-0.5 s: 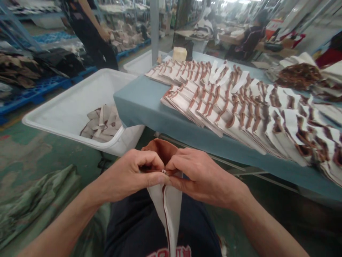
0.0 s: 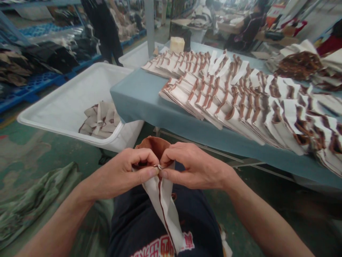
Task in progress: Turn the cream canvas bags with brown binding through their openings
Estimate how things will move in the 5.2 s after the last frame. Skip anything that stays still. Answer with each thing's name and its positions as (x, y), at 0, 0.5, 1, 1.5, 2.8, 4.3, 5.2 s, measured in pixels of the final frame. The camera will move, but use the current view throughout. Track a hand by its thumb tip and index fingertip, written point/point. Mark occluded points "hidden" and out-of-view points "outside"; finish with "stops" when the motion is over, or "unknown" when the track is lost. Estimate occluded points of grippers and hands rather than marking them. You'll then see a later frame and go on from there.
cream canvas bag with brown binding: (161, 194) (159, 198) (164, 189) (168, 193) (157, 205) (163, 199) (155, 206)
left hand: (158, 169)/(155, 177) (156, 175)/(153, 183) (154, 160)/(143, 173) (159, 155)/(150, 172) (141, 171)/(129, 183) (148, 168)/(159, 174) unknown
right hand: (160, 173)/(165, 174) (157, 175)/(162, 174) (162, 157)/(163, 154) (158, 166)/(164, 166) (151, 172)/(160, 174) (166, 168)/(179, 173) (166, 175)/(170, 186)

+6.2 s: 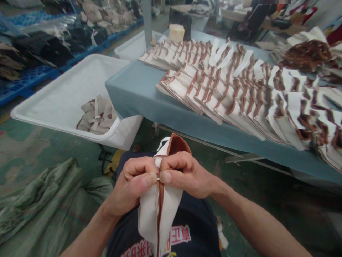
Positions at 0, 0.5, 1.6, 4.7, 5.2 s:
cream canvas bag with brown binding: (159, 201) (154, 203) (164, 185) hidden hidden
white fabric strip: hidden hidden hidden (211, 37) (194, 31)
left hand: (159, 172)/(144, 187) (157, 162)/(136, 181) (167, 145)/(154, 159) unknown
right hand: (150, 190)/(171, 184) (155, 173)/(167, 178) (161, 135)/(174, 148) (212, 23)/(210, 29) (195, 2)/(193, 39)

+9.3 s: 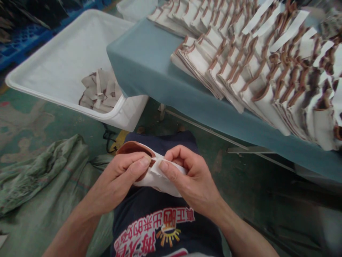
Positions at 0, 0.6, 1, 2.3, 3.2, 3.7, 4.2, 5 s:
cream canvas bag with brown binding: (152, 177) (153, 178) (153, 177) (155, 176) (148, 175) (147, 177) (151, 176) (161, 191)
white fabric strip: (159, 168) (160, 167) (163, 165) (162, 164) (151, 166) (150, 168) (153, 173) (148, 205)
left hand: (148, 158)/(138, 181) (148, 158)/(135, 180) (149, 155)/(143, 180) (152, 163)/(153, 175) (144, 161)/(140, 175) (144, 162)/(145, 172) unknown
right hand: (152, 164)/(163, 169) (153, 164)/(160, 169) (155, 162)/(162, 168) (153, 160)/(161, 166) (148, 167)/(154, 170) (146, 169)/(151, 173) (151, 166)/(155, 169) (157, 160)/(154, 161)

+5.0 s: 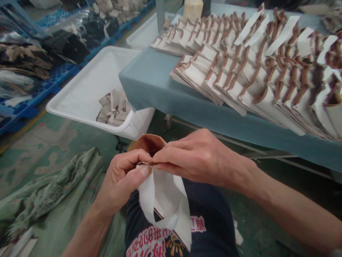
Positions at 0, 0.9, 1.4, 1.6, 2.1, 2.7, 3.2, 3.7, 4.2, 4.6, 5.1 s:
cream canvas bag with brown binding: (163, 189) (167, 185) (171, 185) (171, 186) (165, 187) (168, 188) (174, 183) (177, 181) (175, 185) (178, 185) (184, 189)
white fabric strip: (152, 200) (159, 193) (168, 185) (169, 188) (170, 193) (176, 194) (178, 190) (181, 184) (180, 190) (176, 196) (179, 199)
left hand: (152, 166)/(153, 175) (162, 161)/(158, 171) (160, 164)/(162, 166) (159, 167)/(162, 170) (156, 170)/(154, 175) (156, 172)/(163, 179) (155, 165)/(158, 173) (158, 164)/(163, 169) (160, 161)/(163, 175) (174, 168)/(158, 184) (169, 180)/(167, 192)
right hand: (158, 162)/(156, 163) (167, 157)/(167, 162) (171, 156)/(173, 161) (164, 167)/(170, 164) (157, 167)/(165, 169) (159, 180)/(168, 174) (165, 172)/(170, 169) (167, 169)/(174, 167) (175, 173)/(180, 173) (176, 178)/(183, 179) (172, 186)/(183, 184)

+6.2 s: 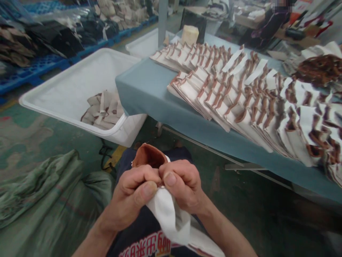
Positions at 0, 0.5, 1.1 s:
cream canvas bag with brown binding: (166, 200) (165, 212) (176, 225)
white fabric strip: (168, 214) (165, 226) (178, 244)
left hand: (151, 185)/(146, 200) (148, 187)/(138, 209) (164, 207)/(153, 228)
right hand: (155, 185)/(172, 191) (164, 193)/(174, 197) (174, 222)/(176, 210)

